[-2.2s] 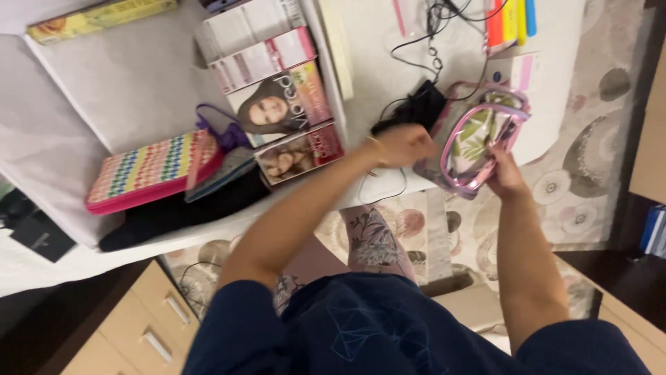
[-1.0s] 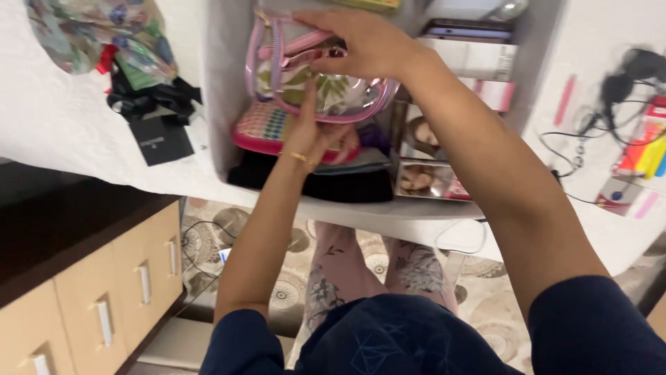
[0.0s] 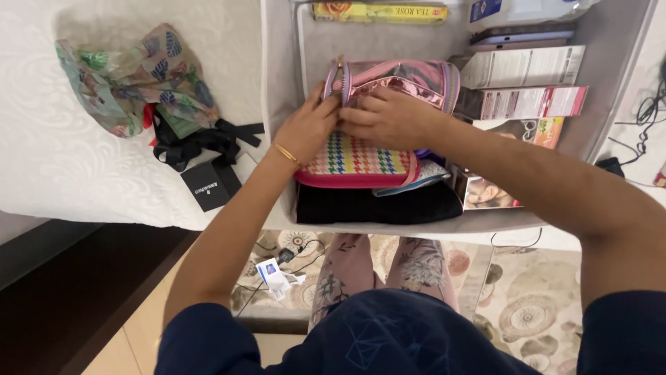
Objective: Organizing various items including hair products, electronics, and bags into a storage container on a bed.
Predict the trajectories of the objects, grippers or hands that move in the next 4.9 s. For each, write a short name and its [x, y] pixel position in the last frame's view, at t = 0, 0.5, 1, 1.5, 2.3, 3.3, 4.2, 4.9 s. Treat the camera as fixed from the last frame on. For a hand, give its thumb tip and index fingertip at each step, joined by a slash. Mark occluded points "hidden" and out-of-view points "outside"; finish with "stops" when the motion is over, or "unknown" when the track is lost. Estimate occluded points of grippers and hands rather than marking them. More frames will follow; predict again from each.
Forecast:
clear cosmetic bag with pink trim: [393, 94] [389, 83] [422, 52] [416, 71] [452, 100] [452, 100] [427, 70] [422, 69]
small black fabric pouch: [610, 167] [610, 167] [610, 167] [610, 167] [615, 203] [542, 170] [458, 64] [438, 75]
left hand: [329, 124]/[339, 111] [325, 119]/[327, 111] [390, 118]/[398, 102] [393, 120]/[388, 109] [497, 182]/[468, 176] [516, 190]/[504, 181] [451, 29]/[435, 28] [412, 107]/[439, 87]
right hand: [369, 138]/[348, 125] [409, 104]/[404, 90] [421, 79]/[425, 66] [469, 36]/[482, 29] [644, 189]/[615, 182] [545, 179]/[563, 161] [447, 106]/[440, 85] [411, 100]/[428, 59]

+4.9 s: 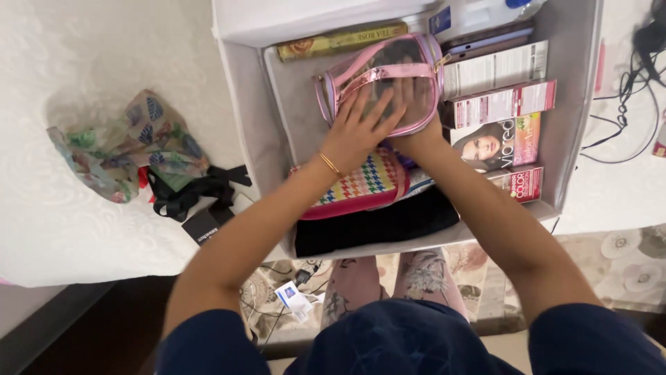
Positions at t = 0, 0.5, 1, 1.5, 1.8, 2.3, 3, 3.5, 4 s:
clear cosmetic bag with pink trim: [383, 85] [372, 82] [373, 113] [355, 114] [371, 111] [365, 131] [365, 129] [382, 113] [390, 103]
small black fabric pouch: [401, 89] [390, 73] [385, 113] [370, 121] [389, 117] [382, 114] [370, 123] [388, 107] [396, 88]
slim pink stick: [600, 66] [600, 66] [600, 66] [600, 66] [600, 66] [600, 66] [599, 51] [438, 166] [355, 161]
left hand: [379, 124]/[400, 101] [395, 116]/[385, 94] [418, 71]/[424, 64] [407, 74]/[410, 69] [394, 140]/[425, 72] [405, 143]/[388, 76] [350, 193]/[368, 135] [362, 154]/[369, 133] [369, 127]/[374, 117]
right hand: [381, 115]/[389, 74] [430, 69]/[442, 46] [443, 102]/[443, 97] [349, 172]/[352, 166] [376, 168]/[382, 164] [362, 196]/[360, 182] [605, 63]/[623, 56] [448, 180]/[452, 162] [362, 162]/[356, 139]

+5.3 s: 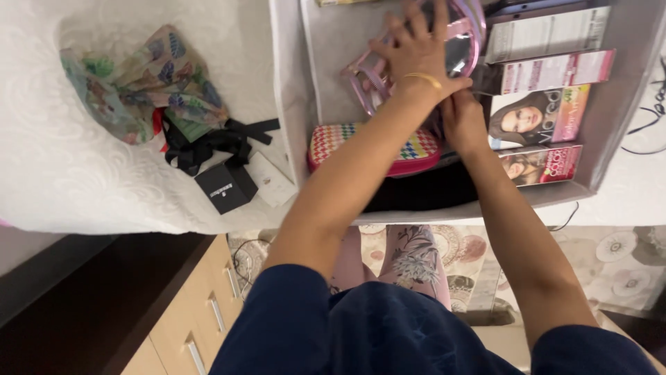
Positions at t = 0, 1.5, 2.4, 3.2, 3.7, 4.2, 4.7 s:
clear cosmetic bag with pink trim: [427, 52] [425, 73] [425, 73] [425, 73] [428, 76] [413, 87] [390, 93]
bunch of black and red ribbons: [206, 143] [166, 145] [458, 194] [497, 157] outside outside [442, 4]
left hand: [465, 87]/outside [186, 187]/[172, 176] [494, 219]/[470, 171] [518, 182]/[497, 139] [459, 87]/[433, 32] [411, 122]/[448, 51] [390, 125]/[420, 61]
right hand: [442, 103]/[446, 100] [208, 176]/[177, 107] [457, 220]/[447, 192] [489, 182]/[474, 160] outside unknown

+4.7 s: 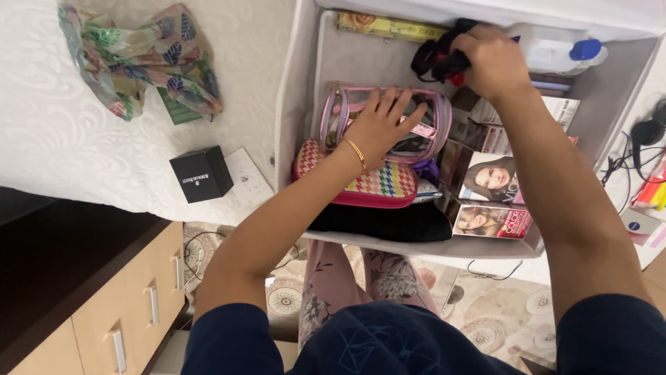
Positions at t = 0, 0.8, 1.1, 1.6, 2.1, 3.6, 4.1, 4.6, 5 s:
bunch of black and red ribbons: [447, 57] [448, 55] [461, 69] stops
leaf-print plastic bag: [140, 63] [161, 69] [173, 50] [345, 56] [346, 59] [322, 70] stops
white folded paper: [248, 177] [248, 177] [248, 177] [248, 177] [248, 177] [251, 172] [243, 161] [183, 103] [301, 120]
small white card: hidden hidden hidden [152, 67] [152, 67] [152, 67] [142, 57] [179, 67] [322, 129]
left hand: [383, 153]/[423, 103] [121, 38]/[127, 36] [123, 22]/[133, 16] [352, 111]/[270, 15] [334, 47]/[310, 14] [265, 188]/[250, 186] [242, 174]/[241, 165] [193, 128]/[185, 110] [305, 147]/[297, 127]
right hand: [471, 67]/[463, 50] [404, 79]/[399, 63] [264, 105]/[227, 43] outside/[359, 16] [355, 72]/[353, 35] [371, 23]/[390, 4] [171, 81]/[155, 53] [190, 80]/[188, 80] [324, 142]/[320, 121]

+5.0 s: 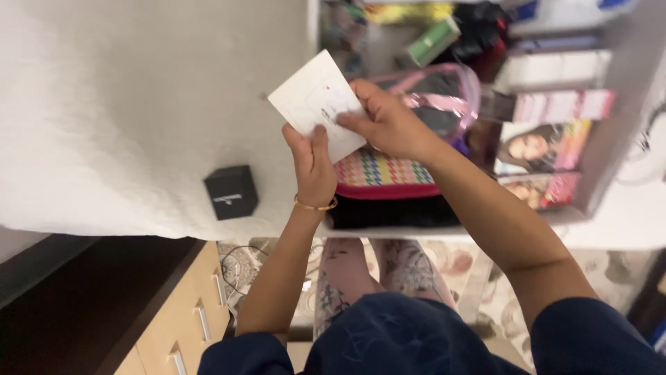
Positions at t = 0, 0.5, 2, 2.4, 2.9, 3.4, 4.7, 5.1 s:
clear cosmetic bag with pink trim: [429, 102] [429, 102] [429, 102] [397, 115] [389, 122] [391, 119] [384, 121] [384, 121]
white folded paper: [315, 104] [445, 227] hidden hidden hidden hidden hidden hidden
black cube box with white logo: [231, 192] [231, 192] [271, 140] [437, 51] [359, 51] [359, 58] [385, 63] [385, 63]
black headset with cable: hidden hidden hidden hidden hidden hidden [623, 83] [659, 88]
left hand: [322, 131]/[311, 113] [397, 196]/[419, 172] [303, 177]/[238, 137] [423, 147]/[411, 76] [424, 166]/[423, 108] [394, 138]/[411, 101] [574, 224]/[603, 187] [611, 168]/[611, 151]
right hand: [342, 121]/[335, 101] [464, 216]/[447, 207] [304, 174]/[317, 113] [442, 39]/[467, 1] [357, 32]/[376, 32] [370, 63]/[388, 25] [596, 218]/[596, 200] outside

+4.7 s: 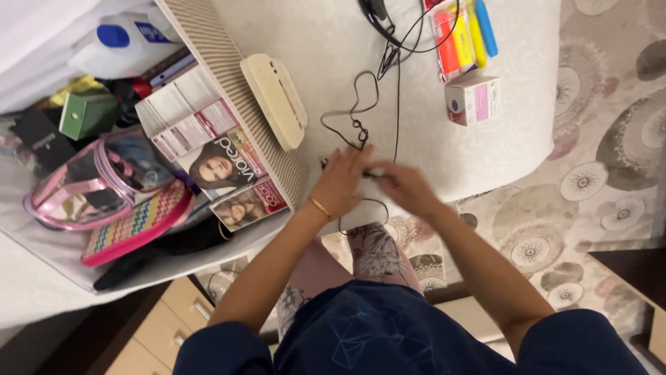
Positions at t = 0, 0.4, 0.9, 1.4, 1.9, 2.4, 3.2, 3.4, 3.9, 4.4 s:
black power adapter with cable: [333, 167] [335, 157] [337, 145] [342, 156] [318, 168] [278, 170] [211, 256] [339, 237] [448, 179] [402, 199]
black headset with cable: [383, 17] [399, 13] stops
left hand: [358, 198]/[366, 151] [361, 129]/[350, 111] [383, 187]/[377, 185] [447, 235]/[433, 203] [446, 279]/[452, 271] [302, 216]/[316, 221] [282, 288]/[312, 278] [310, 258]/[328, 257] [348, 222]/[357, 231] [389, 195]/[389, 203]
right hand: [379, 184]/[373, 164] [427, 94]/[427, 65] [390, 198]/[382, 175] [481, 166]/[463, 178] [472, 253]/[485, 250] [414, 271]/[412, 259] outside [317, 285]/[327, 273] [441, 217]/[422, 200] [406, 283]/[422, 258]

